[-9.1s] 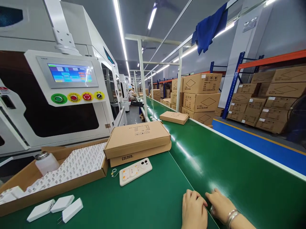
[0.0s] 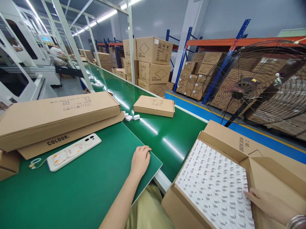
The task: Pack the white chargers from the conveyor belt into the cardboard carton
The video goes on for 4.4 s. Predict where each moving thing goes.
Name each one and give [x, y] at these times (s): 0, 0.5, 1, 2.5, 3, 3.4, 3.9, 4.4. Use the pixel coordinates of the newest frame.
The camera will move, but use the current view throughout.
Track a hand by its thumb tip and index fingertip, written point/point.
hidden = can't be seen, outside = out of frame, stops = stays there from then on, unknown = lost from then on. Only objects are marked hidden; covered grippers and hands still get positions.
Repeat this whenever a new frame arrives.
white charger bunch: [132, 118] [132, 118] [132, 118] [121, 119] [119, 121] [121, 127] [125, 128] [133, 133]

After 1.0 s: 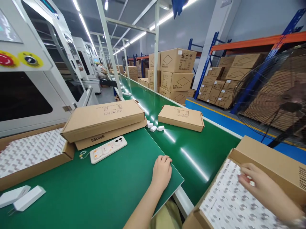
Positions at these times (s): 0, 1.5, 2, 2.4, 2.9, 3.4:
white charger bunch: [156, 128] [146, 126] [145, 128] [147, 134] [151, 136] [158, 142]

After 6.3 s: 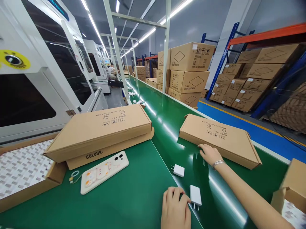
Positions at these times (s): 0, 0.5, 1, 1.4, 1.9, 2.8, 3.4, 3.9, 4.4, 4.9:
white charger pair: [187, 183] [187, 183] [188, 191] [189, 198] [201, 201] hidden outside hidden hidden hidden
flat closed cardboard box: [219, 138] [234, 143] stops
right hand: [202, 151]/[197, 148] [194, 157]/[187, 152] unknown

